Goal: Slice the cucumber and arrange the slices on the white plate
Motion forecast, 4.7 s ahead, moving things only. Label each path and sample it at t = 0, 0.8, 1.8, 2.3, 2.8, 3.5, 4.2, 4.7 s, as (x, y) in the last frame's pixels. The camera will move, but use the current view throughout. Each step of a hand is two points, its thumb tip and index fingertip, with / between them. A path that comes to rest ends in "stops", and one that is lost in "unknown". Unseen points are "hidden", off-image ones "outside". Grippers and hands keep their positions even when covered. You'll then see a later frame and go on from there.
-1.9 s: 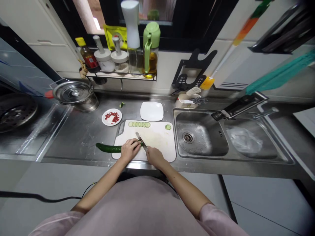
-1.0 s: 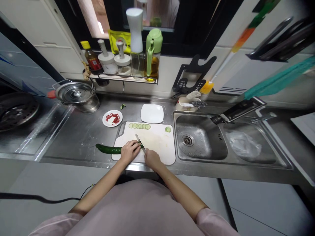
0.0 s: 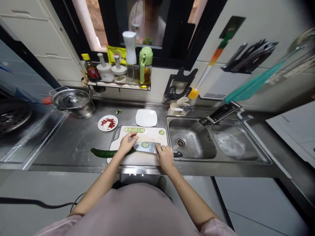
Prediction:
kitchen knife with black handle: (157, 149) (163, 151) (163, 151) (160, 149) (146, 150) (143, 153) stops
round cucumber slice: (145, 144) (151, 145) (145, 131) stops
left hand: (137, 137)/(137, 134) (150, 141)/(149, 140) (144, 128)/(145, 128) (135, 126)/(135, 126) (135, 147)/(135, 146) stops
right hand: (159, 151)/(156, 144) (164, 152)/(162, 146) (165, 154)/(164, 147) (162, 151)/(160, 147) (146, 151)/(146, 153) (144, 153)/(144, 155) (144, 155)/(143, 156) (143, 156)/(142, 156)

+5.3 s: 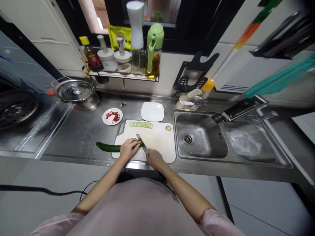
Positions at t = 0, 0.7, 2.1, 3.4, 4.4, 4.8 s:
kitchen knife with black handle: (146, 151) (144, 148) (166, 150) (173, 147) (169, 144) (168, 143)
long green cucumber: (117, 148) (117, 149) (118, 149) (118, 149) (116, 146) (107, 138)
round cucumber slice: hidden hidden (153, 136) (153, 125) stops
left hand: (140, 144)/(141, 143) (140, 144)/(140, 142) (153, 135)/(153, 134) (150, 121)/(150, 121) (124, 147)/(125, 139) (116, 136)/(114, 129)
right hand: (149, 154)/(147, 154) (146, 149)/(145, 148) (168, 151)/(166, 145) (176, 150)/(173, 144) (170, 144)/(169, 141) (168, 144)/(169, 141)

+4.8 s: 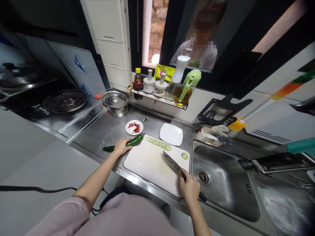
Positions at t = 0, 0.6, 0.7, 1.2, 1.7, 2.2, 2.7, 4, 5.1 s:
kitchen knife with black handle: (181, 172) (181, 170) (181, 170) (185, 170) (189, 174) (189, 175) (189, 176) (167, 175) (164, 174)
round cucumber slice: (168, 147) (168, 147) (168, 147) (168, 147) (168, 147) (169, 149) (167, 148) (153, 156) (153, 156)
left hand: (132, 146)/(132, 139) (133, 145)/(132, 136) (134, 145)/(131, 135) (154, 153)/(155, 149) (169, 147)/(170, 145) (167, 148)/(172, 148) (166, 148)/(167, 148) (152, 158)/(151, 154) (152, 158)/(151, 155)
right hand: (182, 174)/(182, 170) (182, 171)/(182, 168) (182, 170)/(182, 167) (186, 172)/(185, 169) (192, 179)/(190, 173) (192, 179)/(190, 174) (191, 181)/(190, 175) (170, 178)/(168, 178) (169, 180)/(166, 177)

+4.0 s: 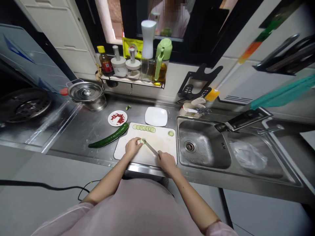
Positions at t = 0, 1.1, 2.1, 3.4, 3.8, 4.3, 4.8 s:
kitchen knife with black handle: (157, 154) (155, 154) (154, 152) (160, 159) (163, 158) (162, 156) (162, 155)
round cucumber slice: (143, 141) (143, 141) (143, 141) (143, 141) (135, 136) (131, 133) (132, 132)
left hand: (142, 143)/(141, 139) (142, 142)/(140, 140) (142, 143)/(140, 139) (142, 142)/(140, 140) (132, 138)/(132, 136) (128, 133)/(128, 132) (130, 135)/(130, 135)
right hand: (160, 155)/(159, 156) (159, 157)/(157, 156) (159, 155)/(156, 154) (163, 161)/(162, 162) (165, 160)/(164, 161) (163, 159)/(163, 160) (164, 158)/(163, 159)

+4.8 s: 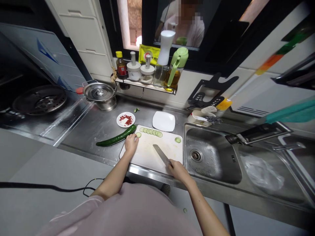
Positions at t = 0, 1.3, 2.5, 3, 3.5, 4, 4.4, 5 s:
kitchen knife with black handle: (168, 162) (178, 165) (178, 168) (169, 166) (163, 164) (161, 164) (159, 162) (158, 160)
round cucumber slice: (160, 134) (161, 136) (159, 142) (149, 147) stops
left hand: (137, 138)/(137, 137) (160, 135)/(161, 134) (158, 141)/(160, 140) (147, 145)/(147, 143) (143, 145)/(146, 144) stops
right hand: (169, 165)/(168, 166) (179, 168)/(178, 168) (179, 170)/(177, 170) (170, 168)/(169, 169) (166, 168)/(164, 168) (164, 168)/(162, 167) (162, 166)/(160, 165) (162, 165)/(160, 163)

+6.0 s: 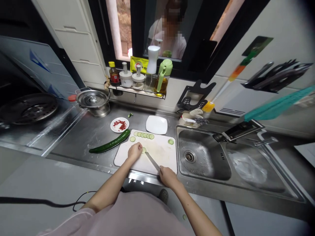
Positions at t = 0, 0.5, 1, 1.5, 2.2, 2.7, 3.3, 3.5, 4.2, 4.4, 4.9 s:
kitchen knife with black handle: (158, 168) (158, 168) (159, 168) (165, 164) (168, 166) (165, 165) (159, 166) (159, 166) (158, 165) (156, 164) (155, 163)
round cucumber slice: (144, 150) (131, 141) stops
round cucumber slice: (152, 136) (152, 136) (152, 136) (152, 136) (152, 137) (147, 147) stops
left hand: (140, 149)/(141, 147) (129, 141)/(130, 140) (132, 143)/(131, 142) (146, 138)/(147, 136) (150, 137)/(151, 135) (145, 145)/(145, 144) (142, 148)/(144, 147) stops
right hand: (161, 171)/(160, 172) (161, 170)/(159, 172) (161, 171)/(159, 172) (166, 166)/(165, 168) (169, 168)/(168, 169) (166, 167)/(165, 169) (162, 169)/(160, 170) (162, 169)/(160, 170) (161, 169)/(159, 169) (160, 168)/(158, 168) (160, 167)/(157, 166)

